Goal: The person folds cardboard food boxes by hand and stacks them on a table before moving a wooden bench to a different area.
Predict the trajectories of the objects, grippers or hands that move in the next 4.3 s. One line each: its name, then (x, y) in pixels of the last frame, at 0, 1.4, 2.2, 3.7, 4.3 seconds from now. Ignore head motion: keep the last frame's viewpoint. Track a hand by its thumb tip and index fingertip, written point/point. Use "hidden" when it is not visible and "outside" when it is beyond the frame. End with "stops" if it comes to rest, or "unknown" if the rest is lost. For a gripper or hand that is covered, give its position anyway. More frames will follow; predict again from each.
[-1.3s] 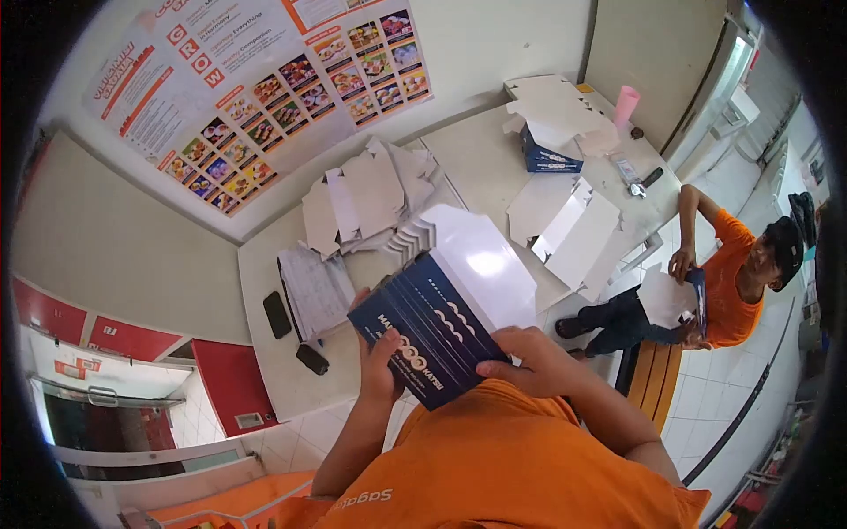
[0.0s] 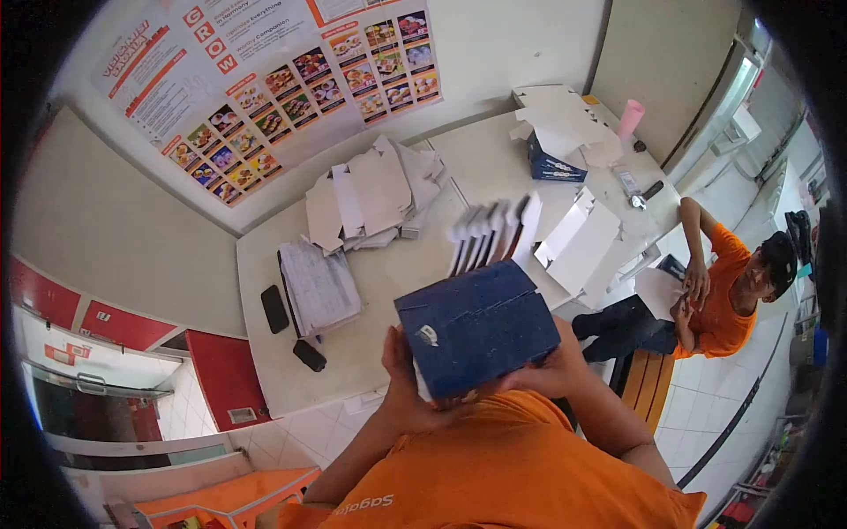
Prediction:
stack of nested blue food boxes: (479, 315) (431, 321) (448, 248) (437, 249) (437, 249)
blue and orange cardboard food box: (578, 243) (578, 243) (578, 243) (571, 352) (533, 396)
left hand: (466, 398)/(389, 321) (436, 359)/(389, 319) (408, 306)/(345, 289) (544, 329)/(547, 303) (513, 409)/(529, 404)
right hand: (492, 390)/(489, 327) (459, 345)/(464, 319) (460, 299)/(444, 278) (518, 405)/(533, 406) (501, 440)/(514, 447)

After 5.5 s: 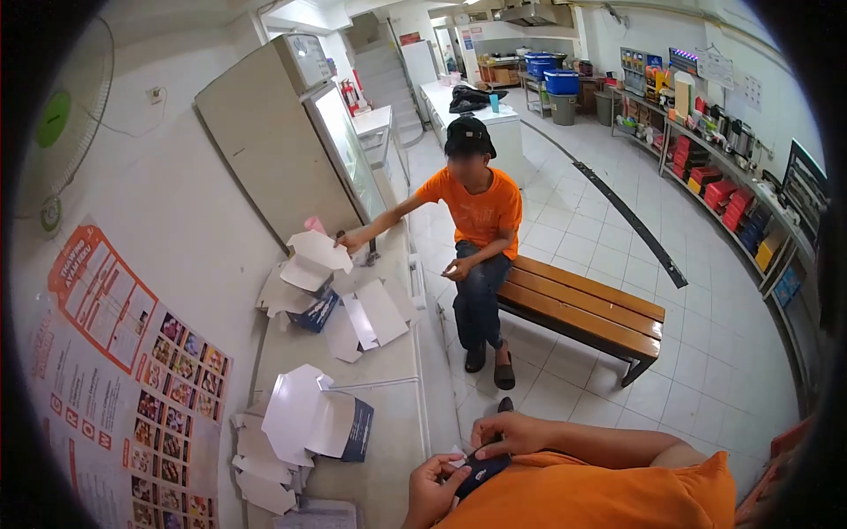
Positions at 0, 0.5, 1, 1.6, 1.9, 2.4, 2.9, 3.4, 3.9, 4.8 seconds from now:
blue and orange cardboard food box: (479, 469) (469, 352) (474, 340) (471, 336) (457, 340) (455, 326) (434, 352) (483, 362) (514, 309) (487, 321)
left hand: (468, 466)/(463, 458) (509, 405)/(483, 369) (561, 463)/(576, 421) (538, 470)/(567, 428) (560, 459)/(577, 413) (522, 481)/(532, 418) (546, 379)/(544, 343) (484, 352)/(473, 303) (506, 305)/(494, 306) (469, 324)/(466, 329)
right hand: (478, 451)/(478, 444) (463, 311)/(464, 319) (477, 308)/(475, 315) (484, 299)/(484, 307) (478, 299)/(477, 306) (469, 288)/(467, 291) (450, 306)/(451, 315) (469, 323)/(473, 323) (479, 442)/(455, 391) (391, 453)/(365, 416)

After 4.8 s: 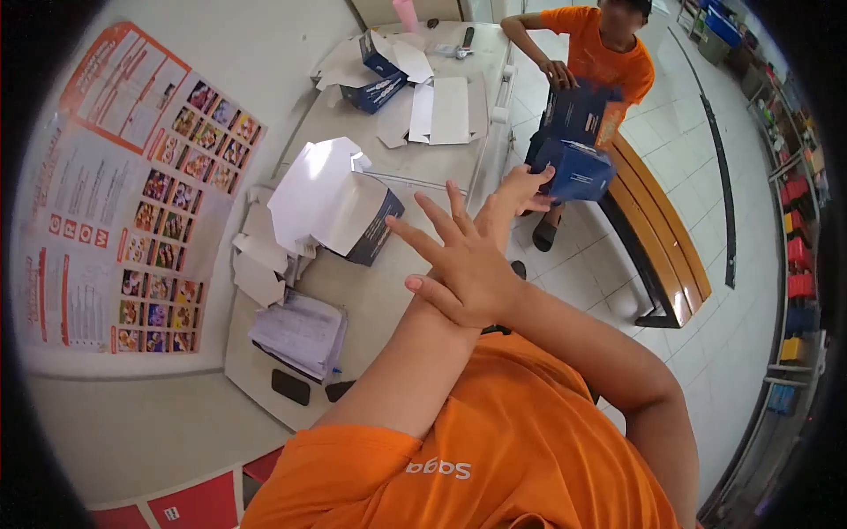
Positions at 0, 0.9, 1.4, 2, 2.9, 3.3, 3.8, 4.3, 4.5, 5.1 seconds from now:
blue and orange cardboard food box: (574, 171) (498, 194) (450, 265) (322, 360) (377, 344) (448, 335) (515, 260) (522, 253) (500, 228) (317, 164)
left hand: (555, 162)/(546, 167) (512, 237)/(505, 228) (493, 302)/(485, 251) (365, 306)/(370, 285) (385, 349)/(400, 345) (428, 347)/(408, 307) (483, 296)/(437, 247) (504, 345)/(491, 256) (497, 315)/(505, 262) (330, 247)/(306, 236)
right hand: (407, 280)/(393, 217) (614, 170)/(583, 181) (476, 227)/(461, 202) (380, 352)/(357, 309) (421, 317)/(399, 280) (451, 334)/(439, 308) (536, 282)/(540, 276) (568, 282)/(574, 239) (534, 254)/(535, 245) (345, 174)/(353, 151)

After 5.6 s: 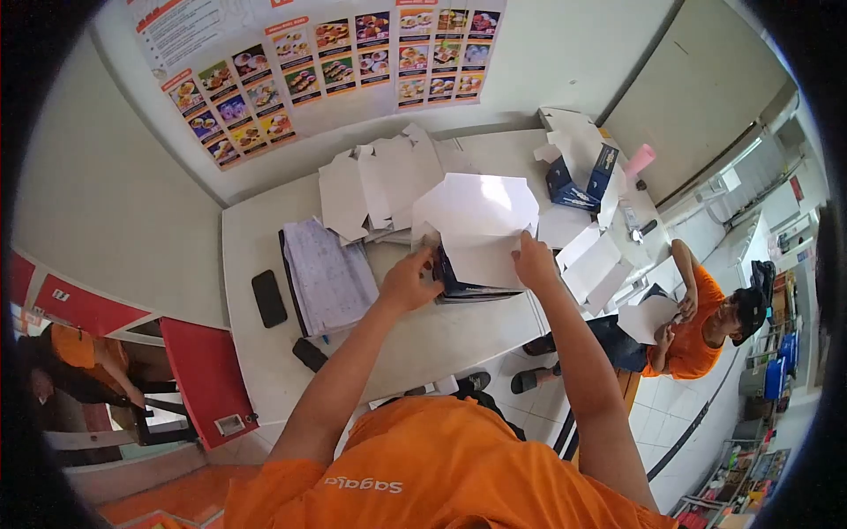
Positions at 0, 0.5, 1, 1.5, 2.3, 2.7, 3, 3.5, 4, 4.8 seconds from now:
blue and orange cardboard food box: (593, 267) (593, 267) (593, 267) (613, 238) (583, 340) (549, 291) (547, 325) (602, 332) (656, 364) (650, 361)
flat white cardboard box blank: hidden hidden hidden (591, 240) (594, 276) (594, 294) (547, 258) stops
left hand: (438, 283)/(434, 253) (440, 288)/(453, 272) (446, 284)/(453, 261) (564, 322)/(558, 294) (590, 312)/(583, 304) (561, 338)/(534, 309) (550, 360)/(532, 340) (596, 341)/(592, 321) (643, 352)/(639, 345) (649, 379)/(648, 370)
right hand: (512, 250)/(523, 240) (511, 246)/(520, 242) (565, 278)/(582, 264) (608, 260)/(605, 260) (525, 412)/(520, 391) (631, 312)/(641, 302) (596, 347)/(602, 333) (590, 439)/(578, 440) (634, 407)/(652, 392) (634, 376)/(649, 365)

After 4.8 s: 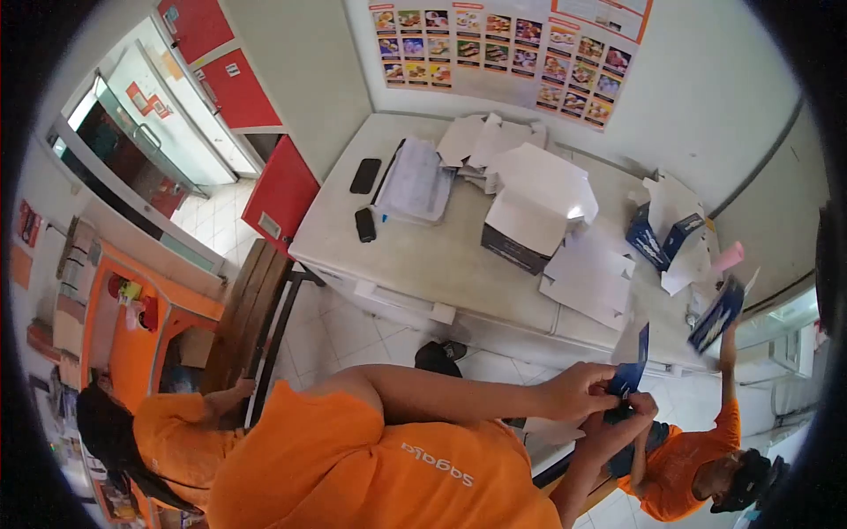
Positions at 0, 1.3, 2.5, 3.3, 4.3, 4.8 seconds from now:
blue and orange cardboard food box: (627, 374) (596, 413) (378, 468) (273, 413) (234, 362) (210, 363)
left hand: (616, 397)/(622, 392) (527, 447)/(537, 449) (391, 476)/(383, 480) (279, 415)/(289, 427) (235, 362)/(239, 394) (224, 369)/(229, 409)
right hand: (605, 391)/(627, 391) (621, 469)/(631, 474) (361, 451)/(375, 474) (250, 384)/(250, 411) (224, 353)/(229, 369) (203, 350)/(211, 352)

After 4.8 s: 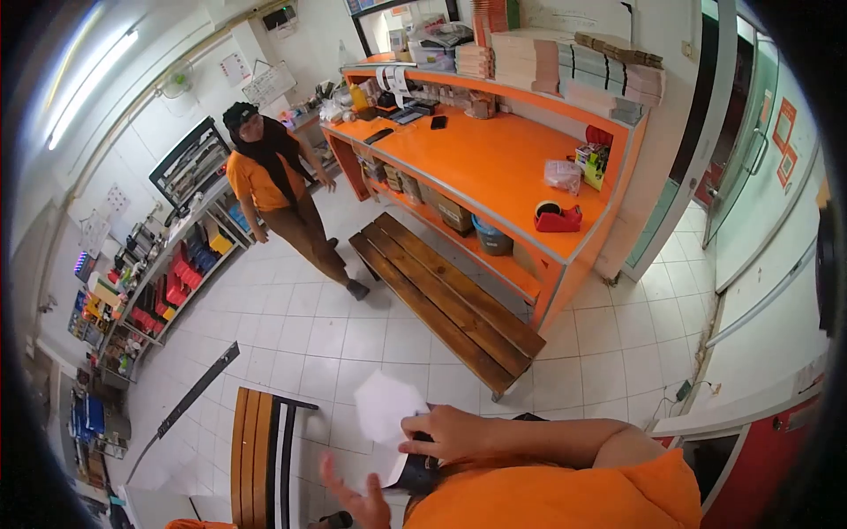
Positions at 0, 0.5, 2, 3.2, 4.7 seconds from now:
blue and orange cardboard food box: (402, 430) (369, 429) (375, 446) (402, 455) (221, 464)
left hand: (372, 467)/(328, 452) (371, 484)/(358, 477) (400, 496)/(347, 461) (400, 485)/(341, 453) (275, 506)/(239, 512)
right hand: (403, 449)/(415, 437) (398, 392)/(391, 391) (411, 395)/(391, 387) (395, 428)/(384, 422) (431, 257)/(423, 241)

